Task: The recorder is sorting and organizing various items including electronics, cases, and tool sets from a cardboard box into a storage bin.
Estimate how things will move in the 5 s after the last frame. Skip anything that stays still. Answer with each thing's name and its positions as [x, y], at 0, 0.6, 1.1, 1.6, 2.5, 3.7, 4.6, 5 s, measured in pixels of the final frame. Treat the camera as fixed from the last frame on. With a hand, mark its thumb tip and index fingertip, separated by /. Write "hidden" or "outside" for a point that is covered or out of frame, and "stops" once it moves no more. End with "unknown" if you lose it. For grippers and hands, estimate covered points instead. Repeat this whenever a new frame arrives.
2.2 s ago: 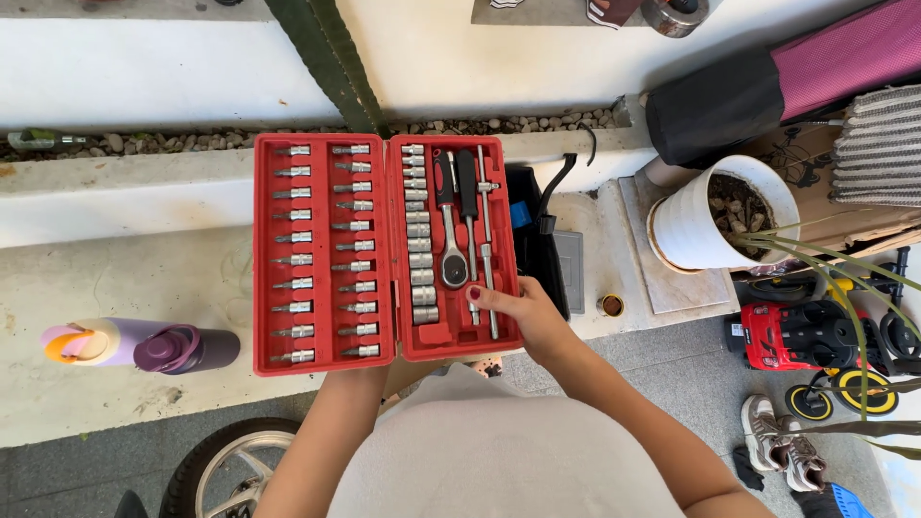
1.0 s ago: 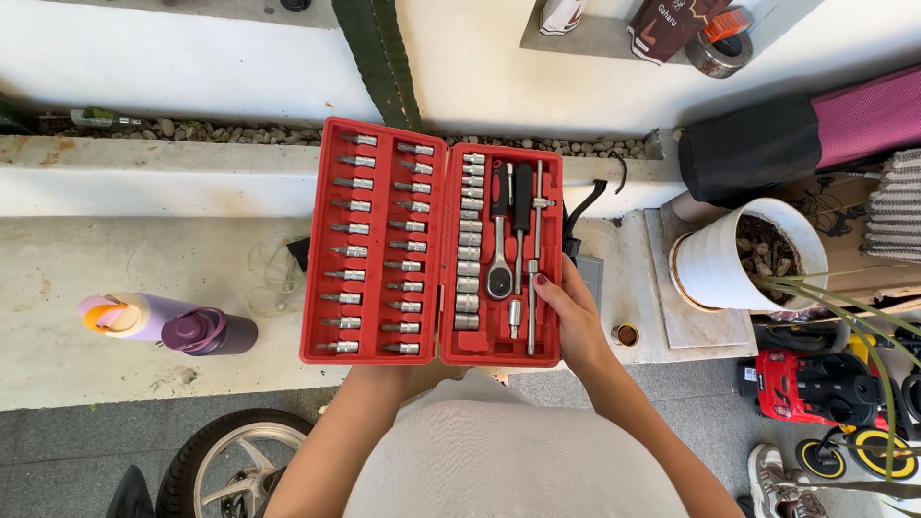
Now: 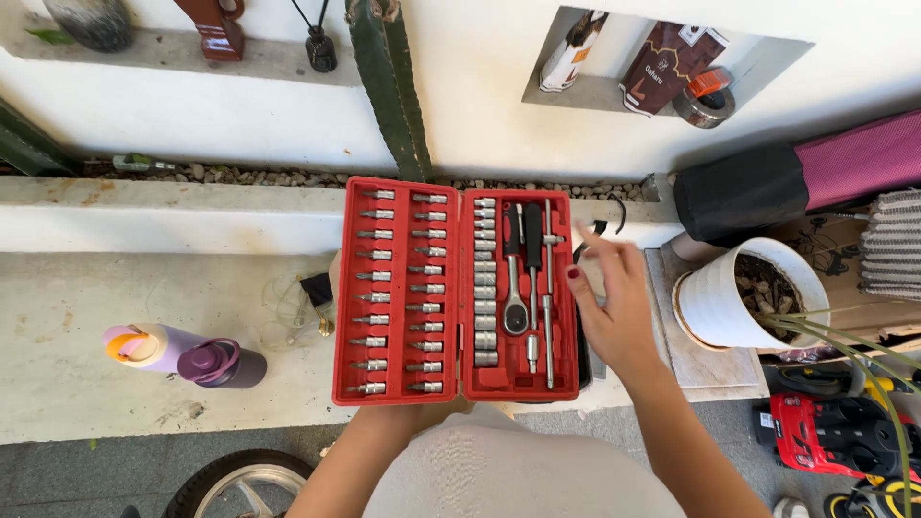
red socket set case: hidden hidden hidden hidden [463, 294] [451, 302] [490, 269] [577, 283]
right hand: [573, 269]/[587, 228] [463, 283]/[443, 251] [460, 254]/[455, 209] [461, 328]/[466, 305] [558, 292]/[540, 284] [469, 315]/[490, 304] [504, 292]/[528, 286] [608, 290]/[587, 291]

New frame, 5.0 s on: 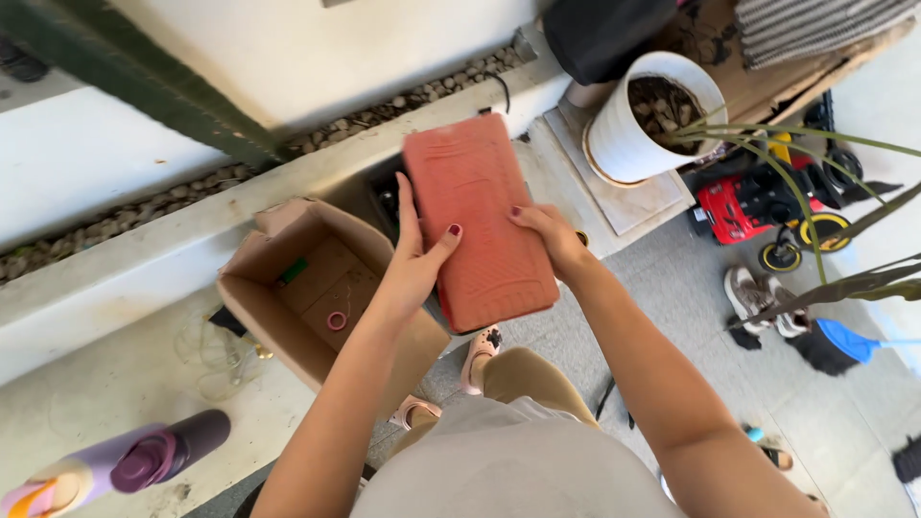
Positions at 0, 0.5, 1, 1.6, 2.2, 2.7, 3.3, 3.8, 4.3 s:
red socket set case: [478, 223] [585, 246] [606, 256] [597, 263] [595, 263] [601, 268] [609, 270] [604, 269] [574, 267]
red-handled pliers: hidden hidden [465, 274] [465, 274] [465, 274] [460, 279] [462, 273] [453, 257] [471, 250]
left hand: [452, 224]/[395, 172] [461, 266]/[437, 273] [459, 296]/[428, 293] [511, 269]/[482, 249] [497, 271]/[482, 249] [488, 263]/[464, 254] [448, 252]/[430, 263] [466, 258]/[440, 266] [481, 250]/[456, 261]
right hand: [514, 216]/[496, 221] [616, 240]/[600, 245] [636, 246]/[618, 254] [626, 254]/[608, 260] [623, 254]/[606, 259] [630, 259]/[613, 264] [640, 262]/[623, 267] [636, 261]/[620, 266] [599, 259]/[588, 263]

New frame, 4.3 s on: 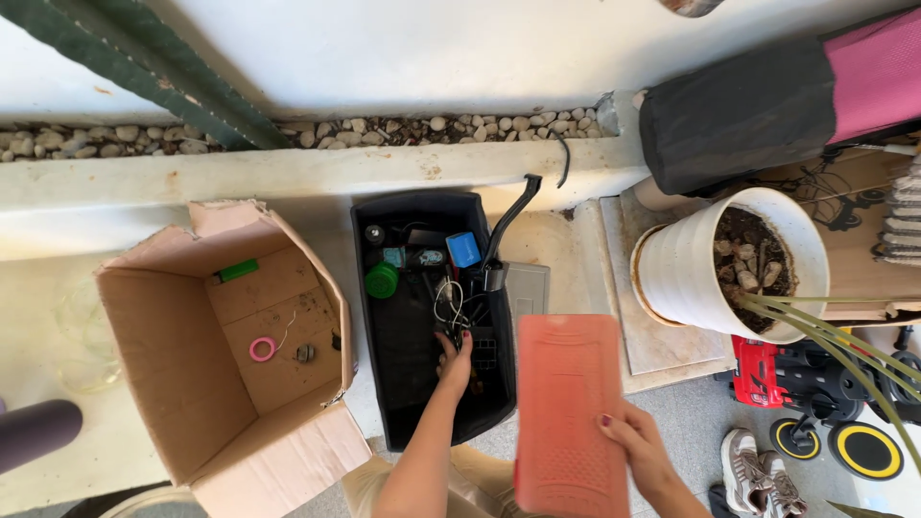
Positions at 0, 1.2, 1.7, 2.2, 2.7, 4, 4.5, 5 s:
red socket set case: [571, 414] [525, 405] [432, 348] [410, 337] [405, 337] [423, 337] [409, 344] [409, 348]
green-lidded jar: [380, 281] [380, 281] [380, 281] [380, 281] [380, 281] [390, 246] [374, 257] [374, 257]
left hand: [468, 332]/[435, 330] [497, 366]/[450, 342] [503, 364]/[462, 339] [507, 366]/[467, 349] [504, 364]/[464, 350] [411, 285]/[384, 268] [436, 316]/[388, 274] [431, 318]/[391, 271]
right hand: [606, 421]/[590, 414] [556, 402]/[539, 395] [443, 333]/[455, 345] [412, 339]/[431, 339] [411, 347]/[422, 345] [430, 340]/[436, 338] [434, 367]/[436, 348] [464, 361]/[454, 346]

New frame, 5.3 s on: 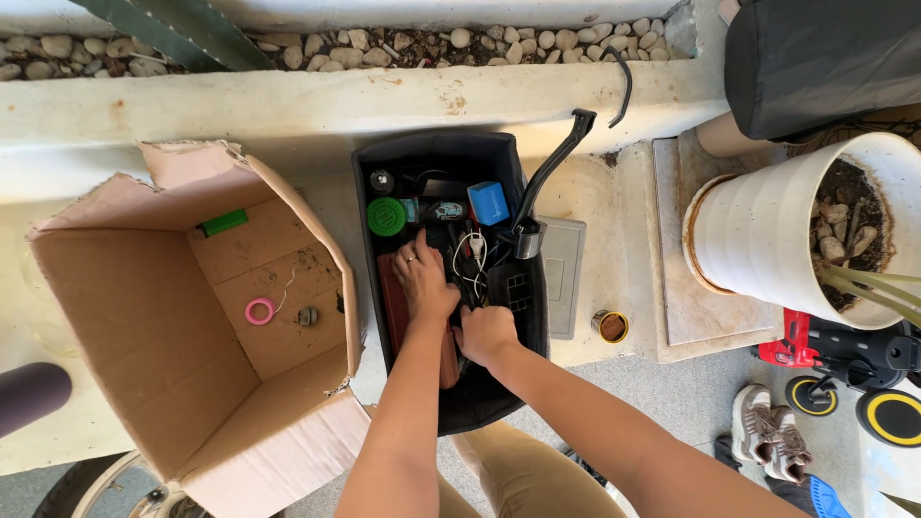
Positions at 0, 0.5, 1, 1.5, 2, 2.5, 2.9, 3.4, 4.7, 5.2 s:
red socket set case: [417, 319] [418, 314] [414, 312] [415, 311] [430, 340] stops
gray socket set case: [563, 278] [563, 278] [563, 278] [563, 278] [563, 278] [549, 275] [573, 270] [620, 262] hidden hidden
red-handled pliers: hidden [473, 319] [469, 332] [473, 341] [478, 370] stops
left hand: [450, 288]/[422, 233] [451, 293]/[442, 256] [432, 352]/[449, 328] [449, 343]/[453, 332] [444, 342]/[443, 334] [580, 342]/[566, 317] [549, 289]/[493, 276] [565, 293]/[535, 280] unknown
right hand: [462, 333]/[473, 317] [486, 335]/[471, 316] [480, 352]/[484, 356] [492, 380]/[486, 374] [564, 336]/[555, 334] [530, 336]/[553, 321] [539, 336]/[560, 321] [558, 316]/[547, 325] unknown

